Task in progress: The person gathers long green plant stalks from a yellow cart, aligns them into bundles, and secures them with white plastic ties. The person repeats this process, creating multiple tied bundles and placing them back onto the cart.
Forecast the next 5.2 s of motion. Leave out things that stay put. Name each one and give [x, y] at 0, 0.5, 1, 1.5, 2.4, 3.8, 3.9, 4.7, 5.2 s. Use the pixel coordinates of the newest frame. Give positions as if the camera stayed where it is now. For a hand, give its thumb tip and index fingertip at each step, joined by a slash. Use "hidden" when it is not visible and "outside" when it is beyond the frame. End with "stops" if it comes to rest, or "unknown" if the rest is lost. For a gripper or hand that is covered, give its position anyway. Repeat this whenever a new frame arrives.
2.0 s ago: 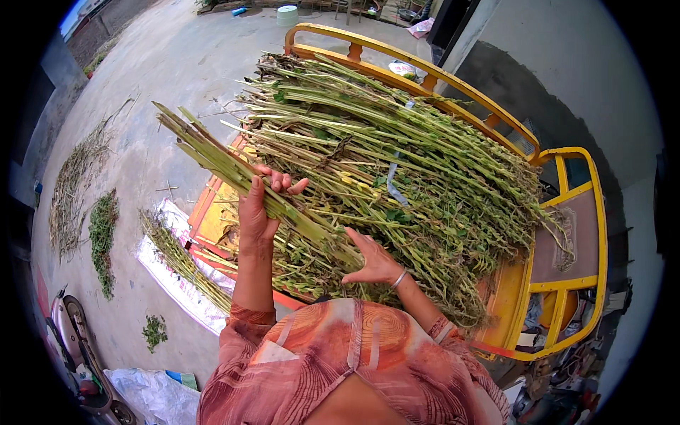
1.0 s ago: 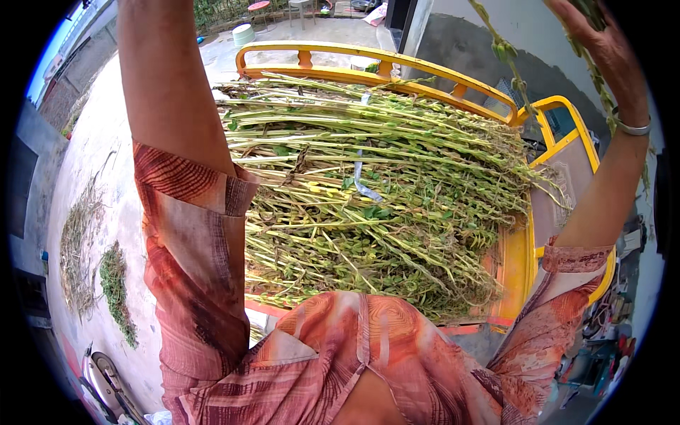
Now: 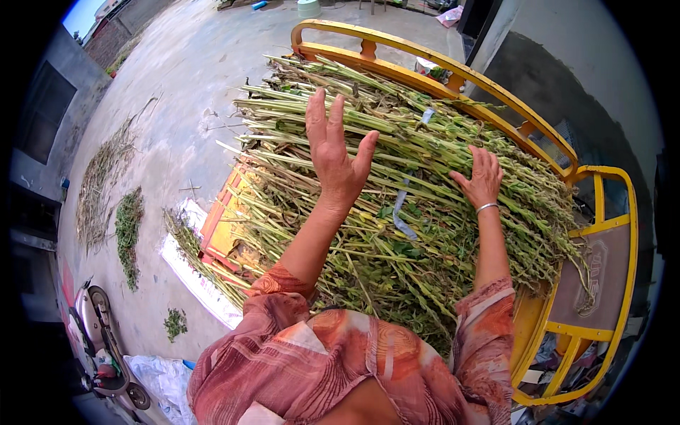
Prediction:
bunch of green sesame stalks: hidden hidden hidden [381, 302] [378, 276] [333, 271] [329, 272] [325, 272] [314, 271]
left hand: [374, 130]/[340, 95] [401, 139]/[392, 110] [333, 253]/[326, 245] [341, 256]/[349, 260] [302, 245]/[317, 241] [268, 256]/[282, 248] [262, 258]/[278, 247] [242, 241]/[255, 229] [248, 242]/[256, 235]
right hand: [453, 173]/[473, 147] [456, 208]/[474, 188] [367, 270]/[369, 274] [418, 335]/[422, 326] [407, 317]/[413, 303] [362, 297]/[371, 287] [360, 298]/[369, 287] [363, 293]/[369, 288] [334, 277]/[339, 259]

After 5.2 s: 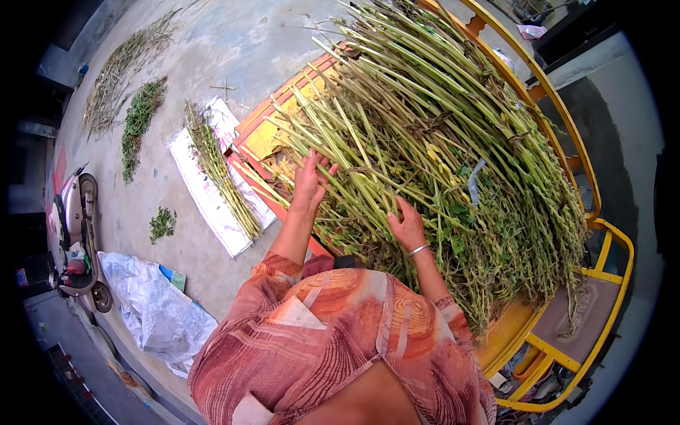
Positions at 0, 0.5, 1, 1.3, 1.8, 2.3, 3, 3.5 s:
bunch of green sesame stalks: [370, 202] [354, 203] [352, 202] [344, 199] [358, 208] [366, 226] [348, 194] [351, 200]
left hand: [311, 149]/[319, 146] [283, 159]/[291, 154] [275, 146]/[291, 139] [278, 145]/[302, 137] [303, 140]/[304, 142] [291, 145]/[290, 146] [320, 138]/[323, 139] [320, 141]/[324, 128]
right hand: [387, 214]/[395, 199] [362, 222]/[366, 212] [355, 217]/[363, 212] [341, 204]/[356, 211] [375, 207]/[391, 193] [427, 213]/[430, 211] [336, 174]/[343, 168] [260, 80]/[264, 80]

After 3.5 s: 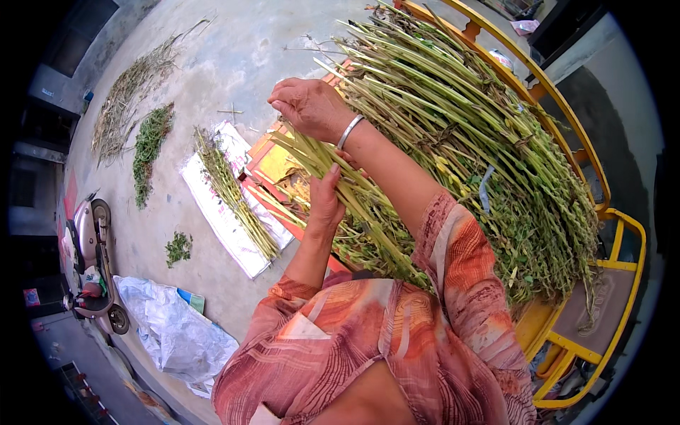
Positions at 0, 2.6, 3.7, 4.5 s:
bunch of green sesame stalks: [370, 218] hidden [501, 118] [516, 150]
white plastic tie strip: [483, 188] [483, 188] [483, 188] [517, 113]
right hand: [274, 107]/[278, 107] [496, 284]/[514, 262] [505, 155]/[530, 120] [522, 106]/[531, 118]

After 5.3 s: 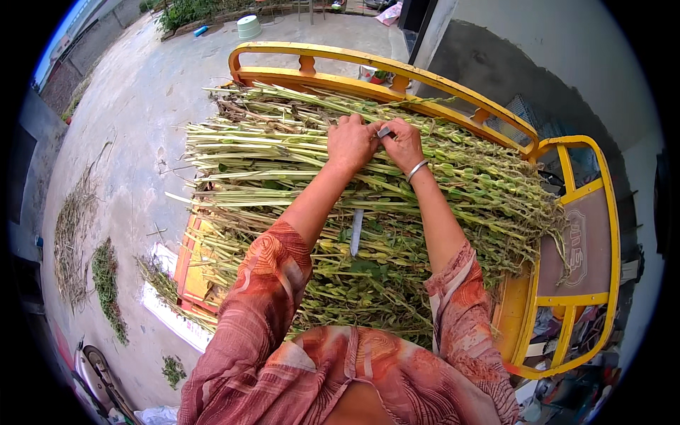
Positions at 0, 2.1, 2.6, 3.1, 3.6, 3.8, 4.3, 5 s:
white plastic tie strip: [380, 134] [369, 161] [372, 192] [347, 187] [363, 190] [365, 188] [353, 189] [362, 196]
left hand: [373, 137]/[377, 124] [370, 162]/[363, 164] [379, 197]/[375, 202] [359, 195]/[357, 198] [365, 193]/[361, 198] [366, 193]/[361, 196] [362, 192]/[363, 193] [365, 200]/[355, 203]
right hand: [380, 134]/[381, 133] [373, 137]/[376, 153] [357, 186]/[373, 182] [334, 187]/[351, 180] [338, 178]/[360, 179] [337, 177]/[362, 181] [336, 182]/[357, 182] [376, 198]/[378, 191]

